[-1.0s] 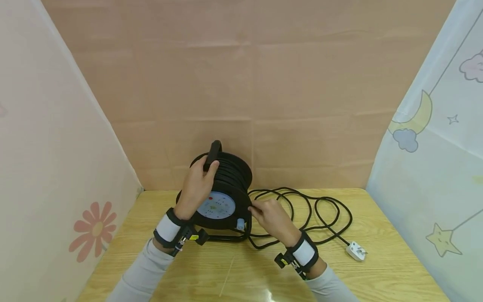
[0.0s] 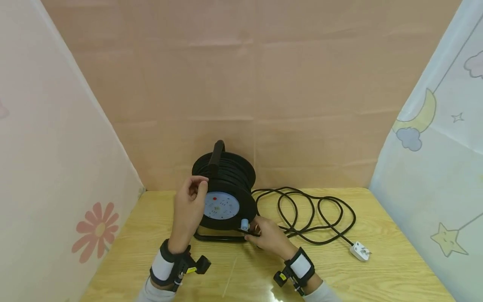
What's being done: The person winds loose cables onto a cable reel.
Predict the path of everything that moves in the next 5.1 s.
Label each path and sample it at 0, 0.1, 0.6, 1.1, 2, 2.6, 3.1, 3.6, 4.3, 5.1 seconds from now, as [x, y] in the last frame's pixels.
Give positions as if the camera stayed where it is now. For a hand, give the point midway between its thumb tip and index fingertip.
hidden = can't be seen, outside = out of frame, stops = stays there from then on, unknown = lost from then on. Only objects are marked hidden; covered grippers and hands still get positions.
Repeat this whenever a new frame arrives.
left hand: [209, 182] [213, 191] [242, 221] [249, 230] [249, 231] [243, 232] [240, 233] [236, 235] [230, 235] [221, 235]
right hand: [251, 235] [249, 235] [251, 236] [254, 237] [254, 236] [257, 216] [258, 213] [271, 204] [276, 203] [278, 202]

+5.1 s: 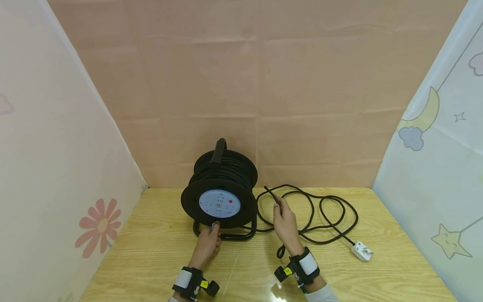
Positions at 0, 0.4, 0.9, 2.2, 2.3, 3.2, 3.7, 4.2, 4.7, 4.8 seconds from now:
left hand: [222, 233] [219, 231] [212, 230] [211, 229] [211, 229] [209, 228] [207, 228] [203, 225] [198, 222] [197, 221]
right hand: [279, 201] [280, 201] [280, 202] [264, 219] [265, 220] [282, 220] [295, 203] [292, 202] [290, 198] [290, 198]

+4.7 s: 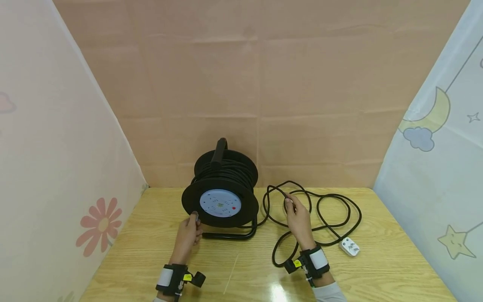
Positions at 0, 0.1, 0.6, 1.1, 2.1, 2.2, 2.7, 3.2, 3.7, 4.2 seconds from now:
left hand: [199, 222] [198, 221] [194, 215] [191, 207] [200, 193] [202, 193] [209, 192] [216, 191] [224, 192] [235, 194]
right hand: [290, 198] [290, 198] [290, 198] [288, 199] [283, 203] [282, 202] [278, 205] [275, 208] [272, 212] [269, 217]

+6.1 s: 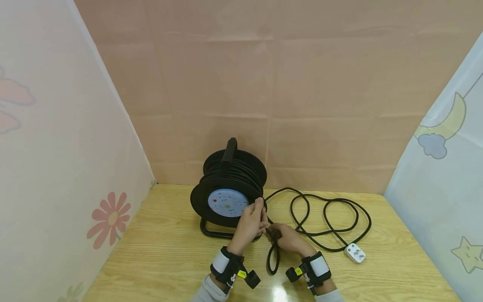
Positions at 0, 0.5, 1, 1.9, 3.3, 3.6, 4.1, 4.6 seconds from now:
left hand: [267, 210] [267, 211] [269, 214] [270, 221] [265, 228] [262, 231] [257, 232] [252, 233]
right hand: [278, 240] [276, 245] [273, 246] [276, 236] [284, 231] [278, 240] [278, 237] [277, 233]

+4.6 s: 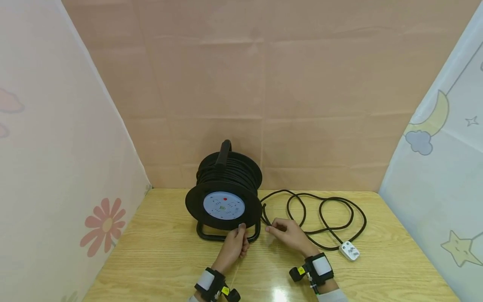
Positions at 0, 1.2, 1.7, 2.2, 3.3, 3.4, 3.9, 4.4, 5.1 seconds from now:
left hand: [248, 235] [232, 236] [229, 236] [224, 236] [215, 232] [213, 232] [207, 229] [205, 228] [202, 225]
right hand: [273, 234] [273, 236] [278, 239] [280, 238] [286, 233] [287, 232] [289, 228] [284, 230] [282, 224]

